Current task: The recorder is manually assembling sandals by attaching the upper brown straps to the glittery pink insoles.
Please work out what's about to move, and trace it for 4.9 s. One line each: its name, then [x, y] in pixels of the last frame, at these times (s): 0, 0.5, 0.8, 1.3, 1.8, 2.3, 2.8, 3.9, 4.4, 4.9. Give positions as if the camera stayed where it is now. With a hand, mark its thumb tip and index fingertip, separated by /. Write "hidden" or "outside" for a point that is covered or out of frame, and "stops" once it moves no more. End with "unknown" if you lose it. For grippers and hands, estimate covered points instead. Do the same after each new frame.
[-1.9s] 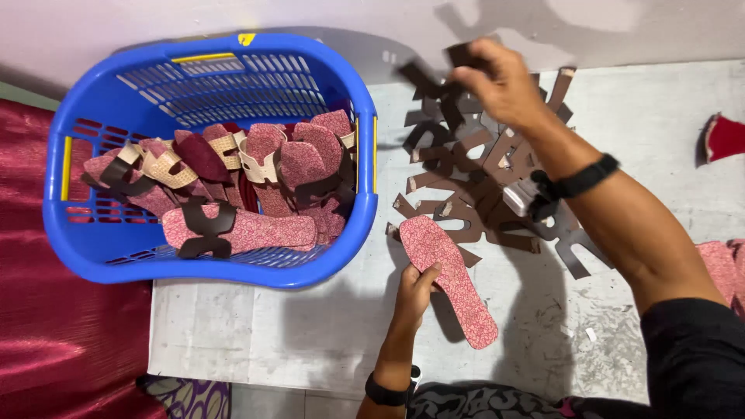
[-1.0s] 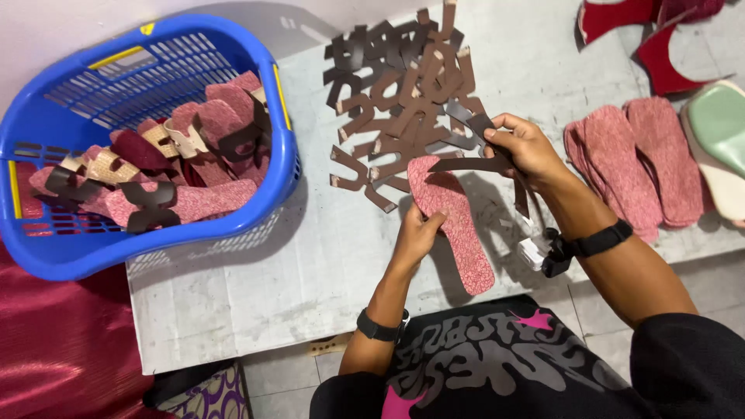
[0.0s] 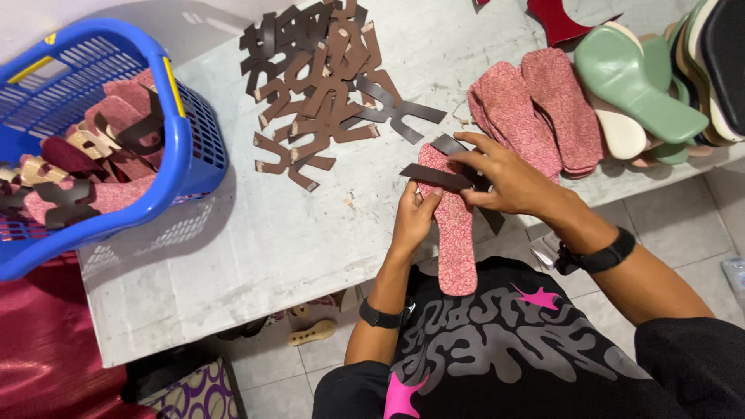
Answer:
glittery pink insole: [452, 218] [490, 205] [477, 212] [426, 234] [388, 236] [346, 231] [323, 235] [315, 230] stops
dark brown H-shaped strap: [463, 178] [486, 159] [455, 172] [430, 195] [387, 187] [346, 189] [322, 193] [326, 202] stops
left hand: [438, 190]/[436, 174] [475, 193]/[467, 175] [456, 192]/[447, 172] [420, 208]/[432, 205] [370, 218]/[379, 205] [338, 216]/[346, 209] [325, 223]/[289, 184] [305, 207]/[294, 176] [306, 207]/[295, 180] [314, 198]/[314, 191]
right hand: [466, 197]/[452, 161] [494, 147]/[496, 143] [471, 181]/[467, 167] [452, 208]/[423, 177] [396, 205]/[398, 175] [342, 185]/[346, 162] [323, 193]/[320, 170] [319, 193]/[323, 186] [321, 208]/[324, 203] [315, 207]/[321, 203]

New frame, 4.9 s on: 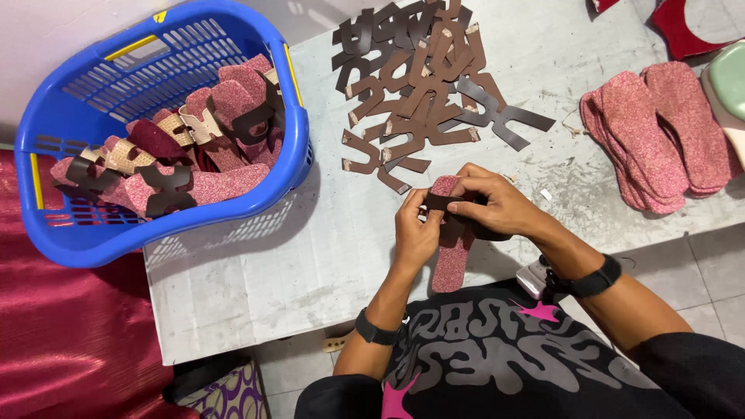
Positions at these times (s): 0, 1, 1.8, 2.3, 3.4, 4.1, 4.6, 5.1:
glittery pink insole: [452, 233] [459, 211] [582, 196] [645, 198] [564, 236] [443, 218] [406, 233] [404, 240]
dark brown H-shaped strap: [459, 212] [472, 233] [596, 215] [652, 216] [567, 229] [448, 223] [419, 233] [418, 233]
left hand: [446, 200]/[441, 192] [452, 204]/[448, 201] [553, 204]/[576, 193] [633, 201]/[625, 191] [564, 209]/[559, 214] [443, 212]/[440, 210] [406, 217]/[401, 207] [406, 215]/[403, 214]
right hand: [452, 210]/[455, 206] [495, 198]/[501, 188] [630, 194]/[620, 173] [685, 195]/[671, 183] [575, 206]/[567, 203] [454, 213]/[454, 207] [424, 219]/[427, 214] [425, 212]/[428, 210]

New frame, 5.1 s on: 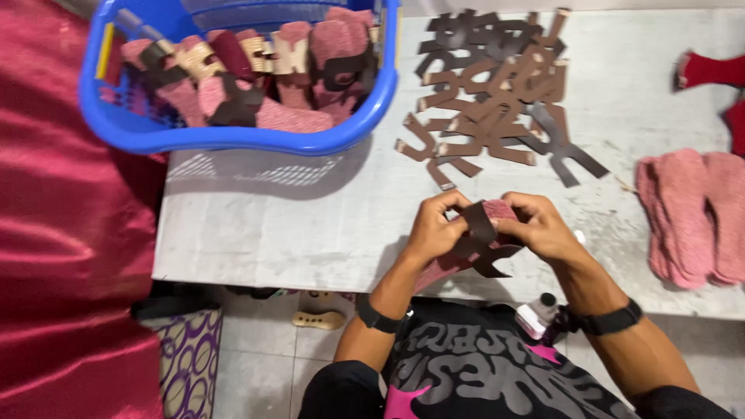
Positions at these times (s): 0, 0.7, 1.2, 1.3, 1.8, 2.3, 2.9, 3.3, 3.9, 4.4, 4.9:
glittery pink insole: [463, 242] [496, 253] [498, 236] [493, 240] [485, 244] [486, 251] [504, 265] [502, 262] [507, 227] [522, 239] [525, 245]
dark brown H-shaped strap: [481, 240] [526, 244] [526, 236] [519, 237] [503, 235] [507, 237] [508, 246] [502, 245] [493, 198] [505, 208] [506, 216]
left hand: [477, 219]/[474, 217] [513, 223]/[520, 216] [503, 241]/[508, 200] [494, 242]/[503, 207] [483, 231]/[485, 227] [467, 221]/[482, 207] [506, 189]/[507, 209] [503, 220]/[490, 225] [483, 173]/[479, 180] [494, 190]/[498, 193] [496, 197]/[502, 196]
right hand: [494, 223]/[496, 222] [549, 233]/[539, 225] [546, 225]/[541, 219] [541, 225]/[536, 219] [529, 223]/[524, 216] [529, 221]/[523, 216] [523, 230]/[520, 206] [514, 219]/[524, 196] [531, 231]/[552, 201] [534, 215]/[533, 203] [536, 221]/[530, 208]

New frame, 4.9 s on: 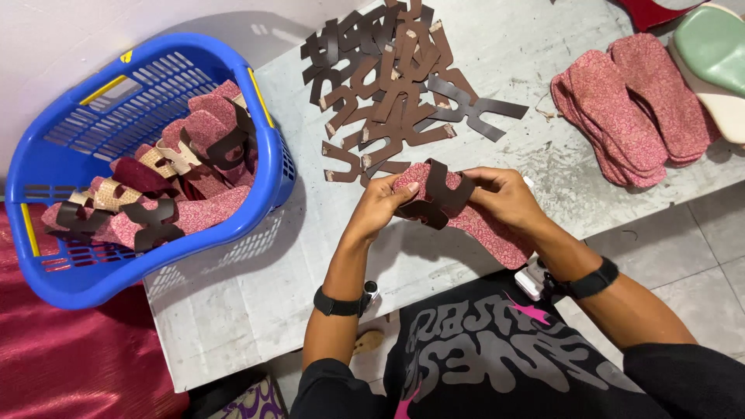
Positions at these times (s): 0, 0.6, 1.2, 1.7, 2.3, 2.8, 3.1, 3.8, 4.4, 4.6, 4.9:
glittery pink insole: [464, 215] [465, 225] [454, 232] [452, 234] [448, 239] [471, 238] [496, 231] [566, 195] [596, 179] [593, 186] [589, 188]
dark brown H-shaped strap: [435, 197] [439, 207] [426, 216] [424, 216] [428, 222] [445, 224] [467, 217] [527, 179] [562, 166] [558, 173] [554, 173]
left hand: [415, 185]/[424, 180] [414, 197]/[422, 191] [407, 203]/[416, 200] [406, 207]/[416, 204] [407, 210]/[416, 209] [430, 216]/[436, 212] [453, 207]/[459, 201] [517, 172]/[522, 166] [555, 153]/[552, 148] [549, 162]/[551, 155] [550, 158]/[551, 151]
right hand: [462, 189]/[454, 178] [467, 194]/[448, 190] [456, 214]/[449, 199] [452, 211]/[450, 196] [444, 217]/[442, 215] [460, 219]/[466, 223] [481, 210]/[485, 216] [539, 174]/[534, 188] [570, 157]/[560, 167] [567, 167]/[560, 177] [559, 165]/[555, 178]

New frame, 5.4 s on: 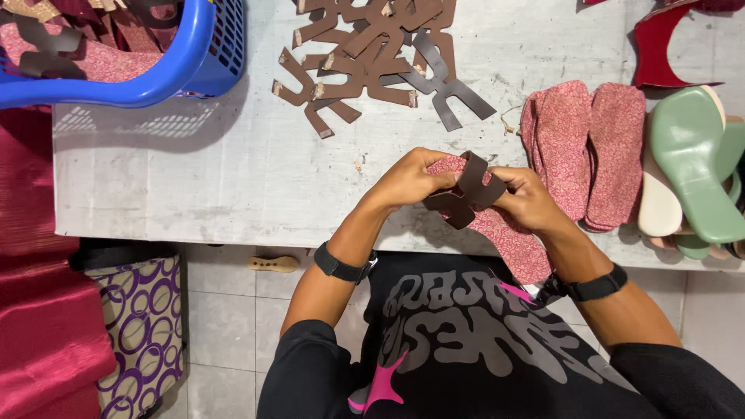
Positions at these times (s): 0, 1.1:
dark brown H-shaped strap: [467, 191] [452, 202]
left hand: [457, 178]/[464, 172] [444, 216]/[458, 190]
right hand: [480, 193]/[472, 192] [467, 203]/[462, 205]

